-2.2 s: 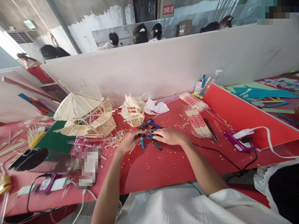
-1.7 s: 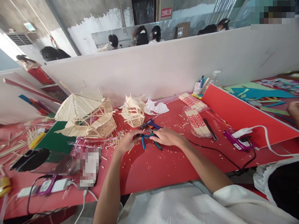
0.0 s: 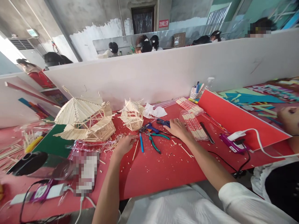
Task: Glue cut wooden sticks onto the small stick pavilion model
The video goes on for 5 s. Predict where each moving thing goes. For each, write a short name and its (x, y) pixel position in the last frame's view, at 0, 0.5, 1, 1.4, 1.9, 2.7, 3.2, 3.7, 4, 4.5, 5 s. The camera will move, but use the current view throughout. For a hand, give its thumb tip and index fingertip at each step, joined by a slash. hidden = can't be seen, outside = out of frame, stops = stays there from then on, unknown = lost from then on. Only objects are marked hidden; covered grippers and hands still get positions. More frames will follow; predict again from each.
blue hot glue gun: (149, 128) (149, 127) (149, 124) (156, 117) (150, 115) (143, 113) (143, 116) (143, 116) (143, 115) stops
left hand: (133, 140)/(139, 138) (133, 140)/(136, 137) (128, 137)/(130, 134) (130, 137)/(133, 137) (129, 136)/(134, 133) (132, 134)/(135, 134) (130, 135)/(135, 133) (129, 136)/(133, 134) (129, 135)/(132, 135) stops
right hand: (165, 126)/(171, 122) (152, 130)/(154, 128) (153, 127)/(152, 124) (153, 125)/(156, 126) (150, 122)/(151, 125) (142, 121)/(148, 122) (144, 122)/(149, 123) (143, 123)/(149, 124) stops

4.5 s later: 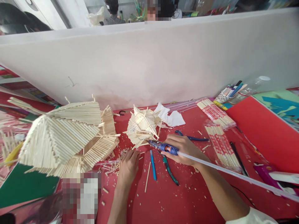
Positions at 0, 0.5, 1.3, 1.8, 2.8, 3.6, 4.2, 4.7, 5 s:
short cut wooden stick: (142, 152) (142, 152) (145, 157) (139, 151) (144, 143) stops
left hand: (137, 155)/(140, 156) (136, 155)/(140, 155) (140, 159)/(144, 158) (131, 157)/(135, 156) (133, 153)/(143, 145) (131, 152)/(142, 145) (131, 151)/(134, 145) (136, 149)/(142, 147) (132, 151)/(143, 144)

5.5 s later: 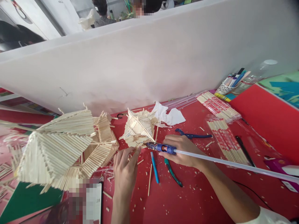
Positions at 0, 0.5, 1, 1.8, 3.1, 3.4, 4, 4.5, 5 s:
left hand: (131, 156)/(140, 149) (131, 156)/(141, 149) (131, 156)/(138, 152) (132, 156)/(139, 151) (134, 157)/(141, 148) (134, 156)/(142, 149) (134, 156)/(142, 150) (131, 157)/(134, 152) (132, 156)/(138, 153)

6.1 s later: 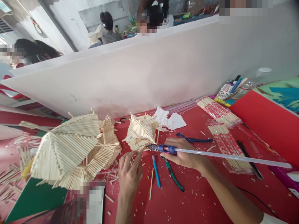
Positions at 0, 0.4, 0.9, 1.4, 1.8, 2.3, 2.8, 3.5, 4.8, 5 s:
blue hot glue gun: (164, 149) (165, 148) (167, 149) (176, 148) (183, 145) (176, 145) (176, 147) (175, 143) stops
long wooden stick: (151, 184) (151, 184) (151, 184) (151, 184) (151, 184) (150, 180) (143, 172) (142, 157) stops
left hand: (135, 160)/(143, 153) (136, 159)/(143, 152) (130, 165)/(134, 158) (130, 178)/(135, 173) (146, 185)/(145, 186) (145, 189)/(146, 192) (139, 183)/(138, 179) (138, 166)/(141, 164) (137, 163)/(141, 161) (137, 165)/(142, 162)
right hand: (160, 152)/(171, 154) (160, 152)/(171, 155) (163, 152)/(173, 155) (174, 157)/(176, 157) (179, 153)/(186, 156) (177, 153)/(180, 151) (177, 155)/(179, 150) (154, 166)/(144, 157) (153, 164)/(141, 154) (153, 164)/(142, 155)

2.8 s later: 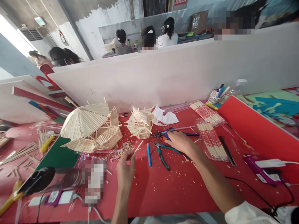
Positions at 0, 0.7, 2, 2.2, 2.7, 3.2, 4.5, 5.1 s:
blue hot glue gun: (166, 134) (166, 130) (166, 130) (166, 130) (166, 130) (166, 130) (168, 133) (153, 131)
long wooden stick: (138, 147) (138, 136) (138, 135) (138, 135) (138, 157) stops
left hand: (134, 154)/(134, 154) (135, 142)/(137, 141) (134, 140)/(137, 138) (134, 141)/(138, 139) (130, 141)/(133, 137) (132, 139)/(138, 136) (135, 137)/(137, 135) (135, 139)/(138, 135)
right hand: (167, 141)/(169, 138) (147, 145)/(140, 138) (147, 144)/(138, 135) (147, 143)/(139, 136) (143, 153)/(140, 153) (152, 147)/(149, 149) (164, 137)/(168, 139) (150, 134)/(158, 136)

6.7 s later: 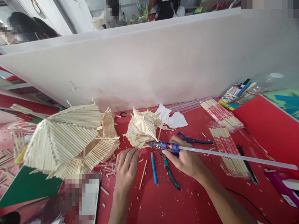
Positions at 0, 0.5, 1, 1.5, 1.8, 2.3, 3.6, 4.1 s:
left hand: (135, 156)/(140, 151) (134, 157)/(141, 151) (135, 156)/(141, 151) (135, 155)/(140, 152) (133, 155)/(136, 150) (135, 153)/(139, 151) (132, 163)/(136, 162) (139, 174)/(142, 176)
right hand: (164, 148)/(172, 153) (164, 149)/(172, 153) (163, 148)/(172, 153) (164, 150)/(173, 154) (164, 151)/(172, 155) (163, 150)/(171, 154) (165, 152)/(168, 155) (167, 153)/(170, 155)

